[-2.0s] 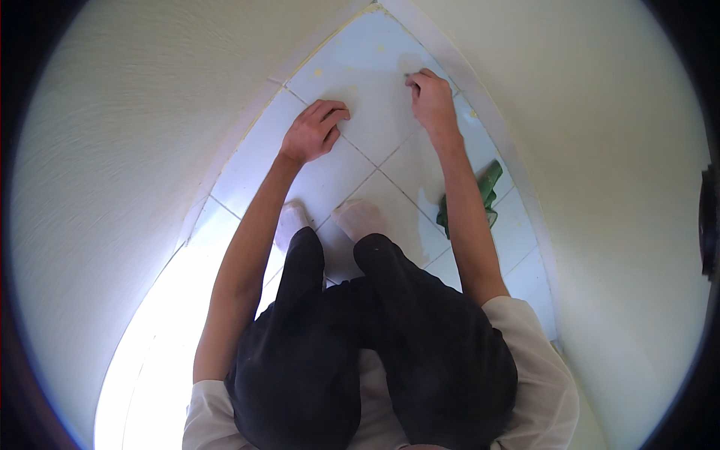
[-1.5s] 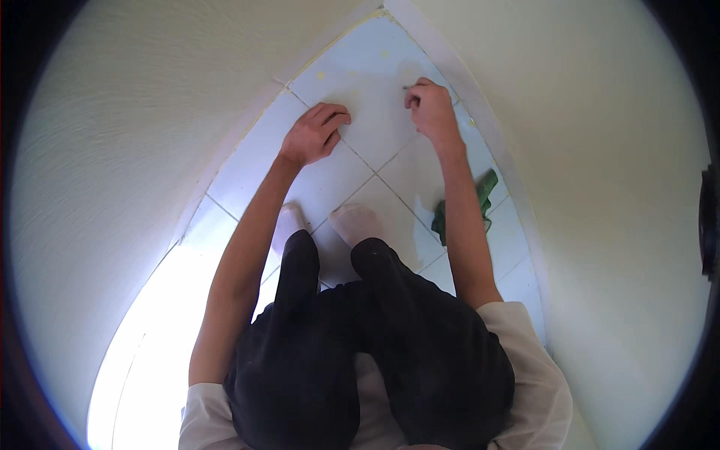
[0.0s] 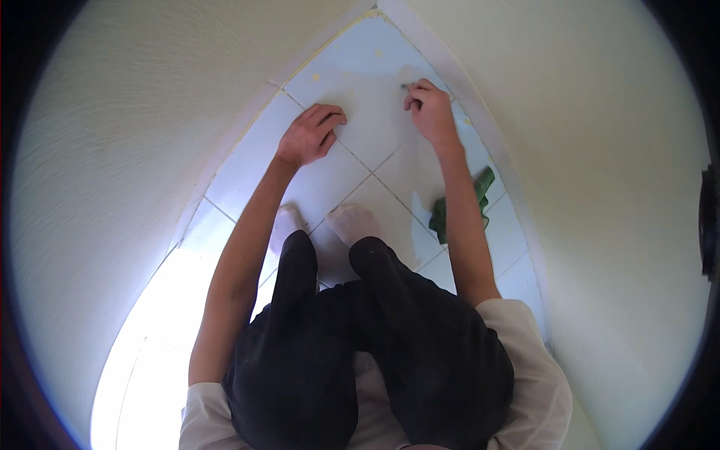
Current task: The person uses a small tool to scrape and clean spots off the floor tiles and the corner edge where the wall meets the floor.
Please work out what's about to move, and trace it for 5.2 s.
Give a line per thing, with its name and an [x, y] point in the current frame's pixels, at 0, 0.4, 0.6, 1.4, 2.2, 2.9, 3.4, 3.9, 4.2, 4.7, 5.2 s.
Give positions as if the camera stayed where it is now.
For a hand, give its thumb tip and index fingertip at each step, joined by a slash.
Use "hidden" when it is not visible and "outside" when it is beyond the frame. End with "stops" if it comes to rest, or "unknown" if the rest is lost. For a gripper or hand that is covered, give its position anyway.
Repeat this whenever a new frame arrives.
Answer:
small razor scraper: [406, 87] [406, 94] [396, 102] [360, 102] [352, 93] [361, 94] [356, 97] [378, 79] [379, 81] [348, 106] [352, 117]
left hand: [331, 130]/[344, 120] [332, 130]/[346, 120] [330, 129]/[344, 119] [308, 131]/[317, 119] stops
right hand: [417, 102]/[411, 103] [408, 113]/[403, 115] [407, 115]/[399, 115] [359, 117]/[356, 118] [356, 122]/[354, 122] [361, 114]/[358, 115] [370, 118]/[367, 119] [384, 107]/[380, 108] [385, 116]/[380, 116] [373, 122]/[370, 122] [374, 121]/[369, 125]

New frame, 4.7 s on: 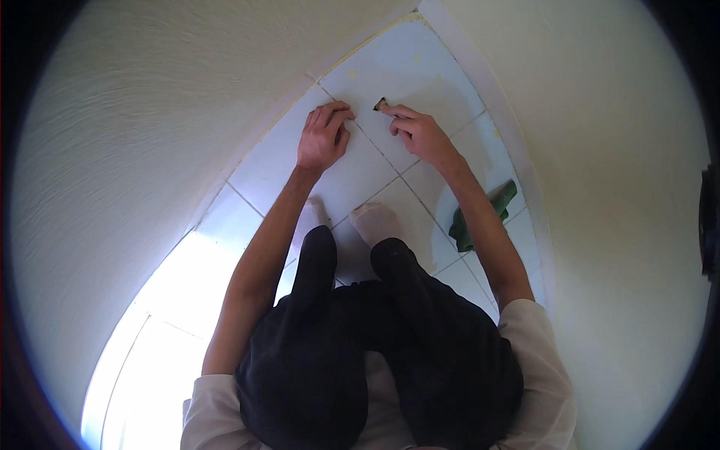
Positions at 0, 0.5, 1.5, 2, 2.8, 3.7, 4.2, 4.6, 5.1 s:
small razor scraper: [381, 106] [385, 117] [412, 91] [392, 103] [420, 61] [416, 56] [426, 70] [427, 64] [417, 67]
right hand: [406, 124]/[402, 125] [406, 124]/[401, 127] [415, 113]/[409, 113] [414, 111]/[409, 109] [432, 81]/[420, 61] [432, 81]/[416, 64] [437, 78]/[420, 59] [431, 74]/[420, 61] [430, 81]/[416, 64]

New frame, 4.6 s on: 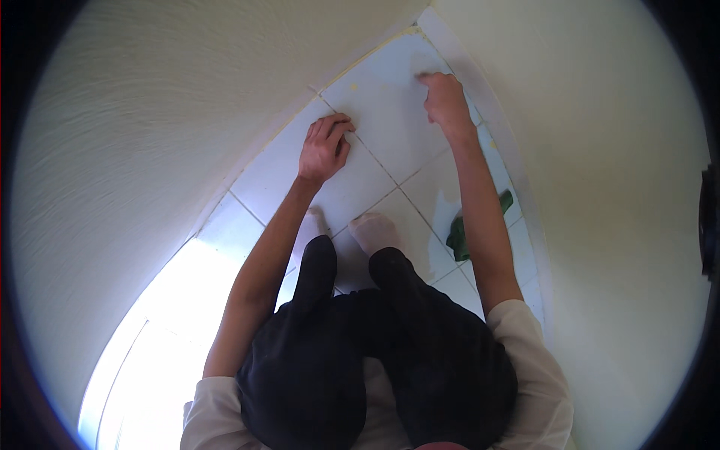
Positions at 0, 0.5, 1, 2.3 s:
small razor scraper: [421, 77] [412, 79] [422, 70] [386, 97]
right hand: [425, 87]/[414, 74] [424, 94]/[410, 76] [432, 98]/[418, 73] [392, 114]/[389, 112]

